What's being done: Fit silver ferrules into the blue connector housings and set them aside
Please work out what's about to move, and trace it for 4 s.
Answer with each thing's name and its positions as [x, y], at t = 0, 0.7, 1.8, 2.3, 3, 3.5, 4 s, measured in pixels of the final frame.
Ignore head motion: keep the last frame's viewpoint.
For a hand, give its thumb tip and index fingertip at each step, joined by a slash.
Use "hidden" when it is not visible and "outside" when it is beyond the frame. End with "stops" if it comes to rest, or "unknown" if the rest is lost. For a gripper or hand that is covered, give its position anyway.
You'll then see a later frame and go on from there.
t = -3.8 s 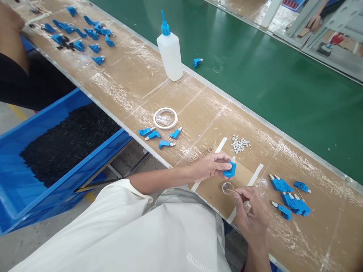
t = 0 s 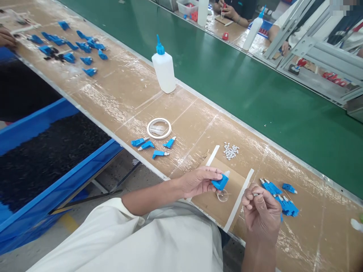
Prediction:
blue connector housing: [221, 181] [223, 191] [221, 193] [222, 193] [221, 193] [223, 193] [226, 200]
small silver ferrule: [255, 195] [237, 196] [228, 193] [229, 193] [227, 194] hidden hidden
left hand: [225, 176]/[222, 180] [230, 186]/[227, 188] [228, 189]/[227, 190] [229, 189]/[228, 190] [228, 193]/[228, 191] [227, 192]/[228, 191] [231, 199]/[230, 198]
right hand: [257, 195]/[252, 193] [239, 198]/[237, 195] [229, 196]/[227, 197] [231, 196]/[227, 196] [227, 197]/[227, 197] [229, 196]/[228, 197] [231, 202]/[233, 196]

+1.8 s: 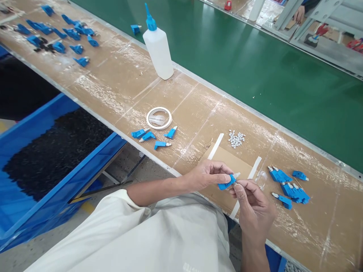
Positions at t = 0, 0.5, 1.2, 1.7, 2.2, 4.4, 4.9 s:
blue connector housing: [227, 182] [228, 182] [228, 182] [230, 182] [233, 189] [218, 79] [218, 79]
blue connector housing: hidden hidden outside outside outside outside [337, 140]
left hand: [235, 178]/[233, 179] [236, 179]/[235, 179] [235, 182]/[234, 180] [234, 182]/[235, 180] [239, 189]/[238, 187] [270, 70]/[262, 73] [326, 140]/[312, 136]

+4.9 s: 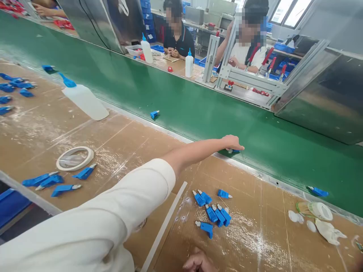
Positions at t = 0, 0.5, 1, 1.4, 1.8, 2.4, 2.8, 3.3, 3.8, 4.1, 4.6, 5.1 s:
blue connector housing: [233, 150] [215, 177] outside [17, 248] [60, 192] [77, 190] [69, 195] [89, 217] [85, 222] [83, 222] [86, 220] [83, 209]
thin wooden stick: hidden hidden hidden hidden [146, 214] [146, 213] [140, 216] [131, 223] [127, 220] [122, 224] [124, 228] [146, 213]
left hand: [242, 151]/[235, 149] [232, 177]/[219, 171] outside/[97, 262] [88, 221]/[107, 222] [115, 187]/[117, 186] [117, 188]/[125, 185] [110, 188]/[118, 191] [117, 207]/[120, 214] [103, 213]/[111, 220] [102, 212]/[110, 218] [109, 211]/[112, 216] [112, 201]/[110, 204]

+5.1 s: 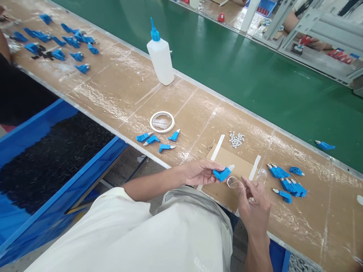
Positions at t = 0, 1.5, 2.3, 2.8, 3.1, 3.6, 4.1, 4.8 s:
blue connector housing: [223, 174] [222, 148] [229, 171] [235, 170] [236, 167] [231, 164] [228, 162] [228, 167]
small silver ferrule: hidden [258, 136] [255, 168] [258, 171] [249, 175] [244, 173] [243, 173] [236, 170]
left hand: [225, 169]/[222, 171] [225, 149]/[220, 158] [232, 168]/[226, 174] [236, 166]/[228, 171] [238, 162]/[231, 169] [236, 160]/[231, 168] [233, 160]/[230, 166] [234, 163]/[232, 169]
right hand: [241, 185]/[239, 180] [255, 132]/[254, 138] [258, 168]/[254, 167] [261, 172]/[259, 171] [251, 176]/[248, 174] [245, 172]/[243, 170] [244, 172]/[243, 172] [237, 172]/[236, 172]

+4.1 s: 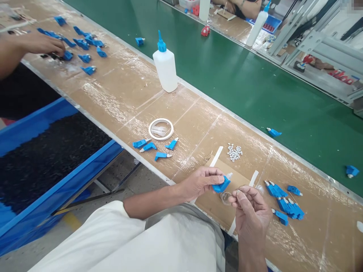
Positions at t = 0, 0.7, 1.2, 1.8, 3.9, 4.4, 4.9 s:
blue connector housing: [222, 184] [223, 188] [222, 187] [223, 194] [196, 84] stops
blue connector housing: [274, 132] [274, 132] [274, 132] [274, 132] [285, 161] [286, 193] [286, 193]
blue connector housing: [352, 172] [352, 172] [352, 172] [352, 172] [352, 172] outside outside
small silver ferrule: [237, 192] [230, 187] [228, 187] hidden hidden hidden hidden
left hand: [228, 178]/[224, 183] [229, 182]/[227, 186] [227, 185]/[225, 185] [227, 188]/[224, 190] [276, 163]/[276, 162] [307, 149]/[304, 140] [313, 181]/[313, 178]
right hand: [238, 191]/[238, 190] [231, 190]/[230, 189] [228, 189]/[228, 191] [229, 196]/[231, 198] unknown

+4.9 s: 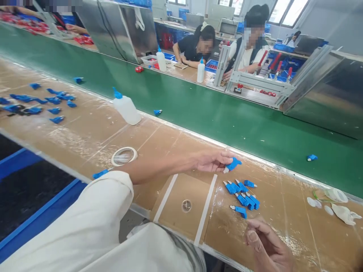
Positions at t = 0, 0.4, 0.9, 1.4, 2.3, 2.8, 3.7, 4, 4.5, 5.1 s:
blue connector housing: [233, 164] [196, 198] [163, 228] [154, 190] [166, 193] [171, 206] [164, 207] [164, 206] [162, 198] [160, 182]
thin wooden stick: [187, 206] [186, 204] [185, 203] [183, 202] [188, 201] [185, 206] [174, 204] [173, 203] [182, 201] [180, 198]
left hand: [235, 164]/[238, 162] [192, 207]/[203, 183] [169, 216]/[174, 213] [160, 188]/[162, 186] [172, 187]/[174, 190] [177, 199]/[182, 205] [172, 199]/[176, 208] [172, 199]/[175, 207] [168, 192]/[176, 199] [164, 178]/[172, 182]
right hand: [245, 225]/[243, 219] [197, 208]/[206, 197] [179, 228]/[177, 212] [183, 197]/[186, 193] [195, 201]/[194, 201] [196, 210]/[195, 209] [187, 209]/[178, 210] [187, 211]/[178, 211] [191, 203]/[187, 199] [201, 160]/[202, 164]

